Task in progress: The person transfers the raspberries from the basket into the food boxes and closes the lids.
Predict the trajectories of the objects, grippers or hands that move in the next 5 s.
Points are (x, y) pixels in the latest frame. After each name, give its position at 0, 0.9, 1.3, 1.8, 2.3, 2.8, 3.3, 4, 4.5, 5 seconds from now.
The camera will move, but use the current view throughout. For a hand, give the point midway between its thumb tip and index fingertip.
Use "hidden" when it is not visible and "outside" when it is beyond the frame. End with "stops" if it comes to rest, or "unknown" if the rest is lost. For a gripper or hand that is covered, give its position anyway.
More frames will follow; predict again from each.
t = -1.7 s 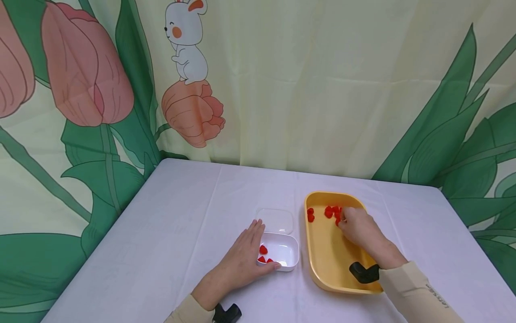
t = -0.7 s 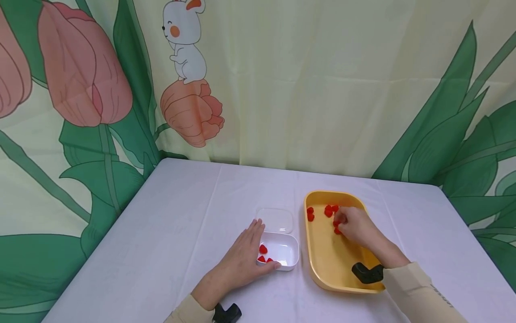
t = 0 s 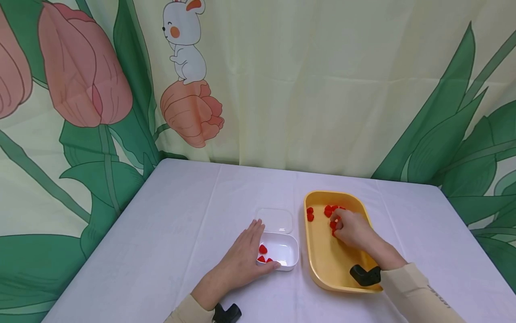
red raspberry: (334, 232) (323, 233) (319, 233) (319, 227) (316, 224) (304, 224) (294, 231) (283, 239) (280, 245) (282, 262)
right hand: (337, 230) (327, 230) (323, 228) (323, 223) (319, 218) (308, 220) (297, 227) (285, 235) (281, 244) (279, 246)

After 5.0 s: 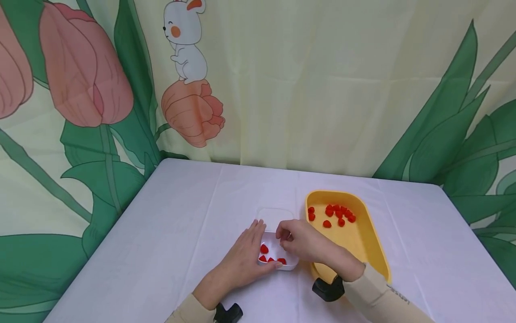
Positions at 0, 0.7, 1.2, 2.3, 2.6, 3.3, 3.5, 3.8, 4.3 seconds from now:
right hand: (281, 246) (296, 228) (318, 218) (342, 219) (338, 220) (329, 223) (328, 223) (326, 223) (324, 225)

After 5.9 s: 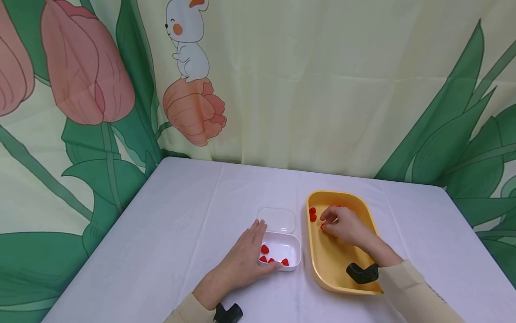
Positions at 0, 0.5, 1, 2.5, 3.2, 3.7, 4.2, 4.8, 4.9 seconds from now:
red raspberry: (323, 227) (323, 222) (318, 221) (287, 237) (283, 246) (269, 254) stops
right hand: (326, 226) (325, 223) (321, 220) (290, 236) (286, 245) (289, 238) (313, 218) (337, 211) (339, 211)

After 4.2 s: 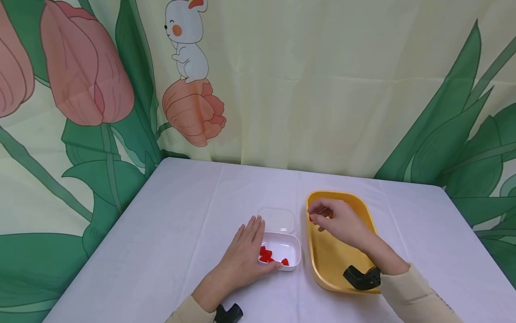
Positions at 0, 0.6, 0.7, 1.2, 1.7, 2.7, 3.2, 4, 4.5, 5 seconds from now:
right hand: (313, 217) (336, 211) (338, 211) (344, 213) (345, 217) (343, 221) (342, 222) (341, 223) stops

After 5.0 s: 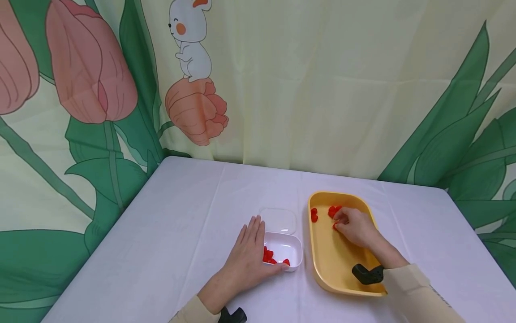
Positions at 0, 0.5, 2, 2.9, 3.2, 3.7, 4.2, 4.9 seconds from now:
red raspberry: (335, 226) (333, 225) (320, 218) (292, 225) (284, 232) (278, 240) (280, 244) (280, 257)
right hand: (339, 225) (336, 223) (320, 215) (295, 225) (287, 232) (281, 241) (280, 246) (280, 246)

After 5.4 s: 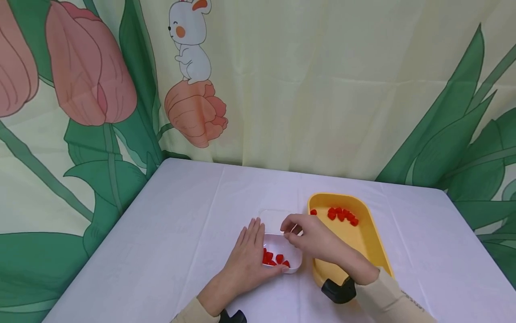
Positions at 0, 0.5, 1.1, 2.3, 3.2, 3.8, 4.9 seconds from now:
cluster of red raspberries: (343, 214) (343, 214) (343, 214) (343, 214) (343, 214) (337, 212) (329, 215)
right hand: (286, 236) (296, 228) (312, 219) (337, 210) (342, 213) (339, 216) (340, 222)

